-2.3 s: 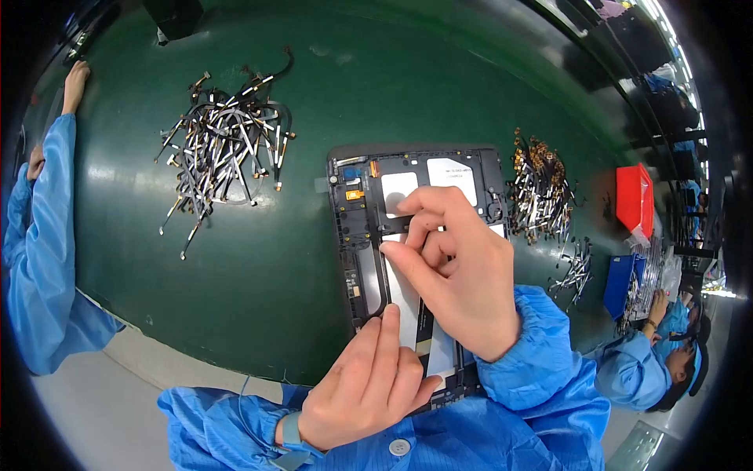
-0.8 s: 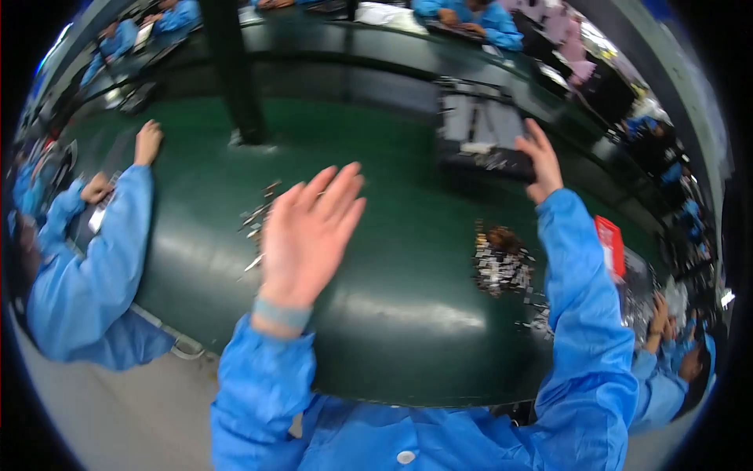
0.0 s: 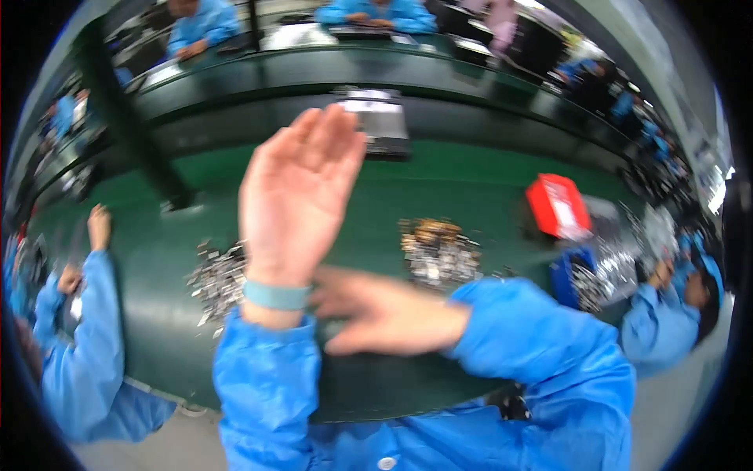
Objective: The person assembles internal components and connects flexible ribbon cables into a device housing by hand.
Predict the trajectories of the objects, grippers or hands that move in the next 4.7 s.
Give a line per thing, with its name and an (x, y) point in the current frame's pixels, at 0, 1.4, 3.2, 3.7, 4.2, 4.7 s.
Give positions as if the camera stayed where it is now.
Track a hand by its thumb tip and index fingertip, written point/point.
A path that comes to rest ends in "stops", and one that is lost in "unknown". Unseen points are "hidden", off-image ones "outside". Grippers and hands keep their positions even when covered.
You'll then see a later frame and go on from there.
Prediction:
small bunch of black-tipped ribbon cables: (502, 300) (502, 300) (494, 364) (484, 375) (457, 404) (505, 387)
left hand: (272, 137)/(304, 110) (470, 326)/(470, 298) (455, 448)/(459, 448) (459, 415)/(478, 389) (464, 394)/(477, 397) (512, 392)/(515, 411)
right hand: (333, 344)/(309, 277) (527, 343)/(529, 330) (479, 356)/(469, 330) (506, 371)/(495, 351) (485, 423)/(480, 404) (552, 386)/(548, 372)

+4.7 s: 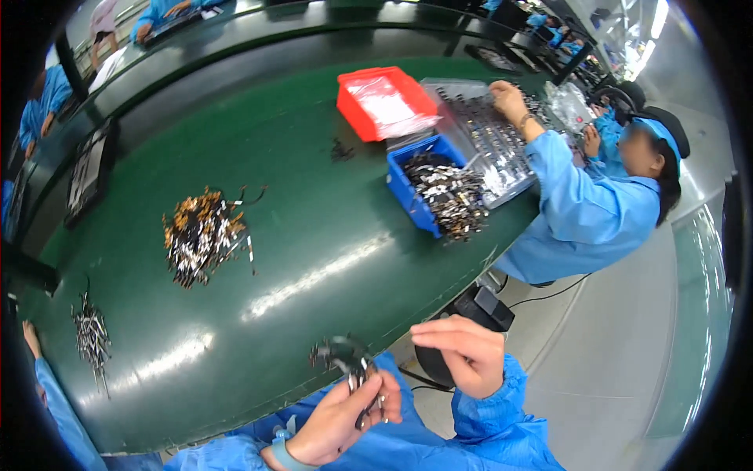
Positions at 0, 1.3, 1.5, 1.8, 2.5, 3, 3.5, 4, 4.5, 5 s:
small bunch of black-tipped ribbon cables: (353, 373) (464, 198) (454, 200) (454, 200) hidden hidden hidden hidden hidden hidden
left hand: (373, 375)/(393, 395) (456, 174)/(493, 187) (475, 204)/(509, 223) (492, 244)/(527, 254) (394, 337)/(416, 353) (379, 341)/(399, 354) (345, 254)/(378, 263) (277, 298)/(296, 303) (228, 333)/(246, 338) (220, 345)/(238, 345)
right hand: (444, 348)/(420, 337) (467, 188)/(442, 189) (471, 187)/(438, 187) (470, 191)/(436, 188) (461, 273)/(446, 249) (478, 227)/(481, 222) (476, 206)/(479, 217) (442, 171)/(449, 169) (452, 220)/(443, 213) (450, 219)/(442, 203)

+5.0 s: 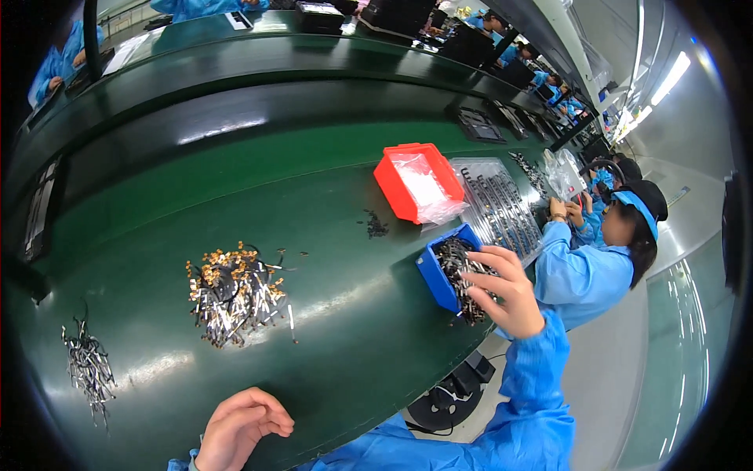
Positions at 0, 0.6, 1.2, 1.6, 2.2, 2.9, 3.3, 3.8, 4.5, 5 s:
pair of black ribbon cables: hidden hidden hidden (293, 261) (303, 257) (309, 410) (285, 401) (264, 397) (157, 360) (132, 355)
left hand: (258, 408)/(276, 407) (237, 342)/(240, 329) (300, 332)/(293, 293) (291, 320)/(277, 269) unknown
right hand: (467, 298)/(463, 285) (310, 282)/(300, 267) (306, 282)/(293, 260) (315, 279)/(305, 253) (329, 272)/(325, 249) (336, 410)/(313, 401) (303, 369)/(284, 357) (278, 373)/(260, 365) (328, 287)/(316, 277) (294, 341)/(275, 334)

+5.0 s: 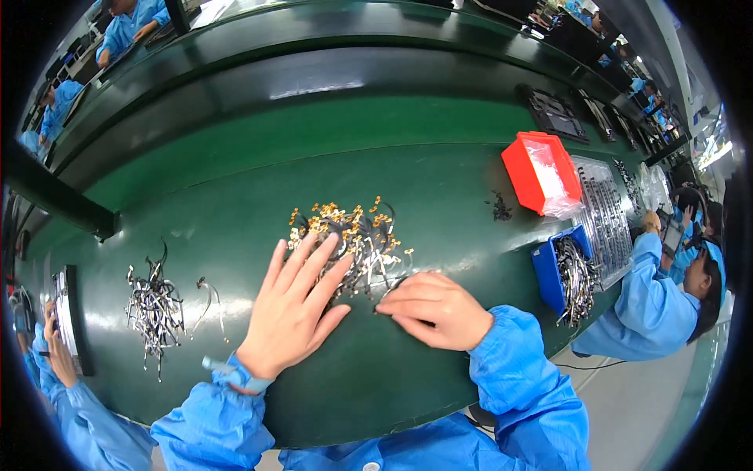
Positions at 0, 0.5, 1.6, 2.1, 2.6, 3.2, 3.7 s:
pile of gold-tipped ribbon cables: (345, 247) (332, 271) stops
pile of small black plastic caps: (500, 207) (500, 207) (473, 224) (474, 220) stops
left hand: (338, 309)/(344, 256) (357, 340)/(349, 279) (412, 339)/(412, 305) (406, 337)/(407, 298) stops
right hand: (400, 313)/(383, 304) (411, 306)/(395, 279) (489, 246)/(483, 227) (473, 254)/(470, 239) (495, 234)/(492, 222) (478, 243)/(481, 236) (475, 252)/(476, 237)

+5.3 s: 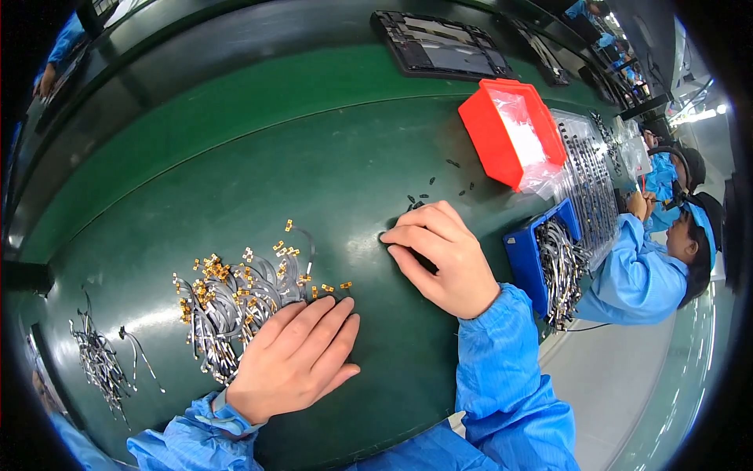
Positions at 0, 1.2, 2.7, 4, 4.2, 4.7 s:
left hand: (351, 367)/(350, 320) (356, 366)/(353, 322) (350, 358)/(340, 320) (354, 356)/(331, 315) (355, 356)/(335, 322) (340, 349)/(337, 325)
right hand: (401, 250)/(393, 238) (370, 289)/(370, 277) (410, 258)/(418, 255) (355, 285)/(357, 279) (345, 294)/(346, 285) (363, 320)/(352, 303)

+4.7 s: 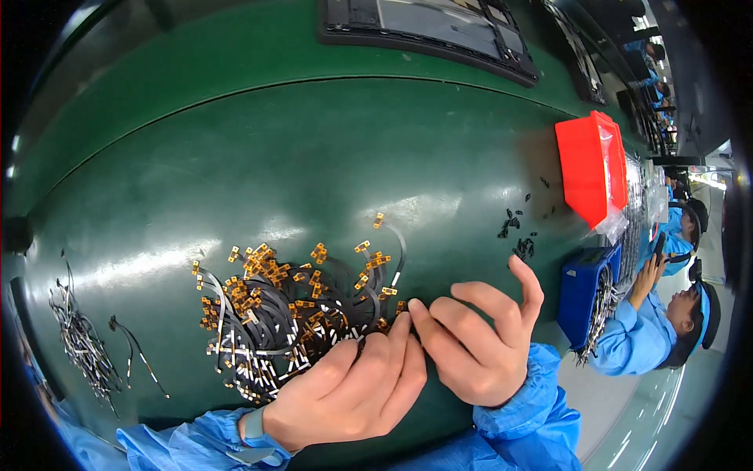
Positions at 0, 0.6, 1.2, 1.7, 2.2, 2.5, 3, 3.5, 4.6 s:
left hand: (397, 365)/(398, 339) (397, 364)/(386, 333) (410, 399)/(403, 365) (411, 392)/(398, 340) (421, 408)/(413, 336) (422, 409)/(412, 339) stops
right hand: (429, 336)/(423, 317) (551, 273)/(549, 246) (488, 229)/(500, 221) (487, 263)/(495, 247) (446, 282)/(448, 267) (430, 296)/(420, 278) (442, 301)/(430, 289) (453, 305)/(439, 286) (448, 308)/(434, 290)

